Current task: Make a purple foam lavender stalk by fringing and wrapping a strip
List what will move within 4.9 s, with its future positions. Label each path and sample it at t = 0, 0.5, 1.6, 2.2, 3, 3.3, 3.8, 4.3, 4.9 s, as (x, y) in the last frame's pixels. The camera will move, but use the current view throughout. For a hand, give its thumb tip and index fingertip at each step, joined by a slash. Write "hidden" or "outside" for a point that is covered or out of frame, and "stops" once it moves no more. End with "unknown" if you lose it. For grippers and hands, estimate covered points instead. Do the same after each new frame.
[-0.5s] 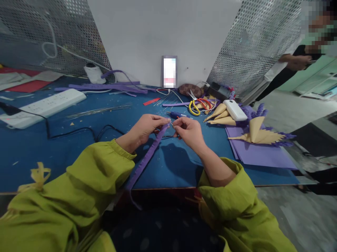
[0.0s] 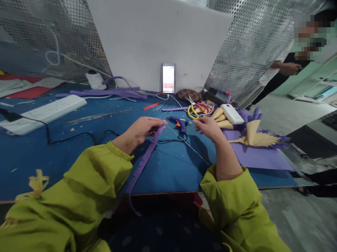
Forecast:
fringed purple foam strip: (143, 162) (135, 170) (139, 167) stops
thin metal stem wire: (188, 145) (184, 137) (168, 126) hidden hidden (165, 122) stops
blue hot glue gun: (180, 123) (186, 118) (174, 126) (175, 126) (174, 127) (174, 128) (173, 129) (173, 130) (172, 132)
left hand: (168, 122)/(167, 124) (160, 116)/(159, 117) stops
right hand: (189, 121)/(192, 126) (186, 121)/(188, 122) (169, 132)/(179, 134) (169, 132)/(180, 135) (168, 132)/(180, 136) (168, 134)/(178, 136) (167, 134)/(179, 137) (166, 135)/(179, 139) (165, 137)/(178, 140)

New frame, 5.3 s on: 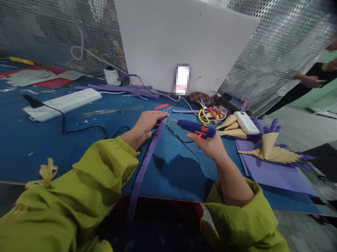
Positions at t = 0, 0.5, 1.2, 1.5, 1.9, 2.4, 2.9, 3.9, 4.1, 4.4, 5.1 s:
thin metal stem wire: (186, 132) (196, 143) (191, 160) (197, 155) (205, 163) (207, 165) (203, 163) (202, 168) (204, 170) (202, 169) (199, 165)
blue hot glue gun: (197, 128) (197, 122) (191, 124) stops
left hand: (170, 114)/(169, 115) (175, 117)/(174, 118) (179, 121)/(179, 121) (180, 120)/(179, 117) (183, 128)/(183, 126) (184, 128)/(184, 126) (186, 129)/(183, 133) (182, 127)/(179, 134) (182, 127)/(179, 135) (183, 128)/(179, 135) (180, 130)/(178, 134)
right hand: (186, 133)/(193, 135) (195, 126)/(194, 127) (203, 157)/(188, 149) (191, 129)/(187, 130) (183, 132)/(183, 131) (183, 132)/(184, 134) (186, 130)/(186, 131) (184, 133)/(180, 131) (185, 133)/(180, 132) (184, 133)/(179, 134) (183, 135)/(180, 133)

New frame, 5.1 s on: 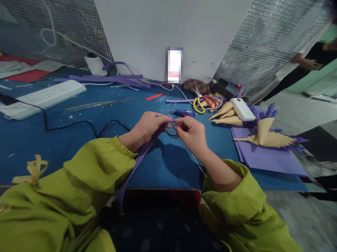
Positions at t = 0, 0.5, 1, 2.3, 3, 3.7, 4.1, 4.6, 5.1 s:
fringed purple foam strip: (139, 160) (137, 159) (134, 162) (124, 166) (124, 165) (122, 167) (125, 164) stops
thin metal stem wire: (193, 155) (193, 151) (193, 149) (188, 172) (178, 168) (175, 173) (174, 175) (173, 171) (175, 165)
left hand: (172, 120)/(171, 125) (171, 117)/(170, 122) (176, 113)/(175, 118) (171, 118)/(171, 124) (172, 123)/(173, 127) (170, 129)/(168, 130) (170, 126)/(169, 128) (170, 126)/(170, 128) (171, 121)/(170, 126)
right hand: (176, 126)/(172, 123) (175, 129)/(175, 129) (182, 110)/(176, 105) (173, 115)/(168, 114) (174, 120)/(174, 121) (168, 126)/(173, 125) (169, 123)/(173, 120) (169, 120)/(173, 121) (174, 117)/(170, 115)

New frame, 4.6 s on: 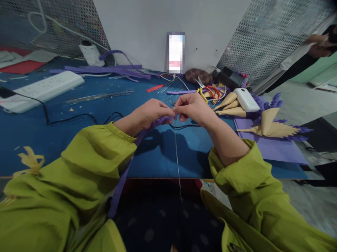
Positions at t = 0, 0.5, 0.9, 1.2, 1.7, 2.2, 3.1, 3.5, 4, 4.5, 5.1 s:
fringed purple foam strip: (132, 155) (133, 155) (133, 155) (133, 155) (133, 154) (134, 156) (135, 156) (138, 152) (140, 154) stops
thin metal stem wire: (177, 161) (179, 155) (179, 154) (180, 155) (180, 156) (175, 156) (169, 154) (174, 141) (183, 140) (192, 141) (195, 142)
left hand: (173, 117)/(173, 119) (174, 112)/(174, 116) (175, 113)/(175, 117) (176, 114)/(177, 118) (176, 116)/(175, 119) (175, 119)/(174, 120) (174, 116)/(174, 118) (173, 106)/(170, 108) (175, 102)/(171, 105) (176, 97)/(174, 103) (178, 98)/(175, 104)
right hand: (172, 111)/(176, 111) (178, 107)/(173, 106) (179, 109)/(175, 108) (179, 108)/(177, 108) (179, 109)/(178, 110) (175, 113)/(180, 113) (170, 109)/(180, 111) (175, 91)/(177, 101) (172, 112)/(174, 116) (177, 111)/(178, 113) (176, 112)/(178, 115)

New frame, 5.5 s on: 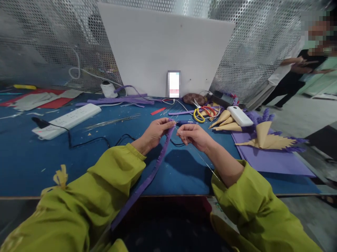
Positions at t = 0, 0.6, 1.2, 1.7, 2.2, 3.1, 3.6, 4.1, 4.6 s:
thin metal stem wire: (199, 154) (199, 155) (202, 152) (203, 153) (202, 152) (194, 148) (192, 142) (188, 138) hidden
blue hot glue gun: (184, 123) (184, 123) (184, 123) (184, 123) (184, 123) (188, 125) (204, 110) (187, 125) (184, 126)
left hand: (178, 122)/(174, 125) (176, 120)/(175, 124) (178, 123)/(178, 124) (175, 118)/(177, 122) (176, 120)/(176, 122) (175, 124)/(173, 127) (171, 120)/(169, 123) (168, 118)/(165, 120) (169, 118)/(167, 121)
right hand: (178, 134)/(178, 135) (176, 134)/(179, 136) (179, 132)/(179, 134) (180, 131)/(180, 133) (180, 132)/(180, 134) (190, 123)/(198, 132) (196, 116)/(197, 113) (183, 129)/(185, 133) (179, 131)/(185, 135)

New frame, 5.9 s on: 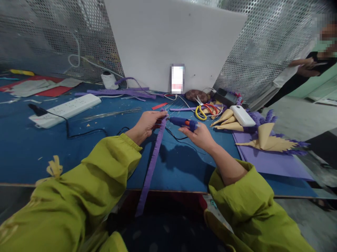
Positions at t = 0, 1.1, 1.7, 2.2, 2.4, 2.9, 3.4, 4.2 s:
fringed purple foam strip: (152, 166) (152, 165) (152, 165) (151, 165) (152, 165) (156, 164) (163, 163) (162, 163)
thin metal stem wire: (176, 124) (174, 121) (173, 120) (186, 131) (187, 130) (200, 142) (192, 151) (190, 178)
blue hot glue gun: (183, 123) (182, 126) (182, 126) (200, 113) (201, 117) (192, 122) (187, 119) (187, 119)
left hand: (171, 112)/(168, 116) (168, 112)/(166, 115) (168, 111)/(166, 115) (167, 111)/(163, 114) (167, 111)/(164, 113) (175, 115)/(174, 119) (188, 129)/(185, 135) (187, 133)/(187, 138)
right hand: (178, 128)/(185, 131) (177, 132)/(183, 133) (177, 132)/(184, 135) (200, 112)/(194, 122) (200, 111)/(196, 119) (195, 121)/(200, 123) (185, 127)/(181, 126) (188, 129)/(185, 129)

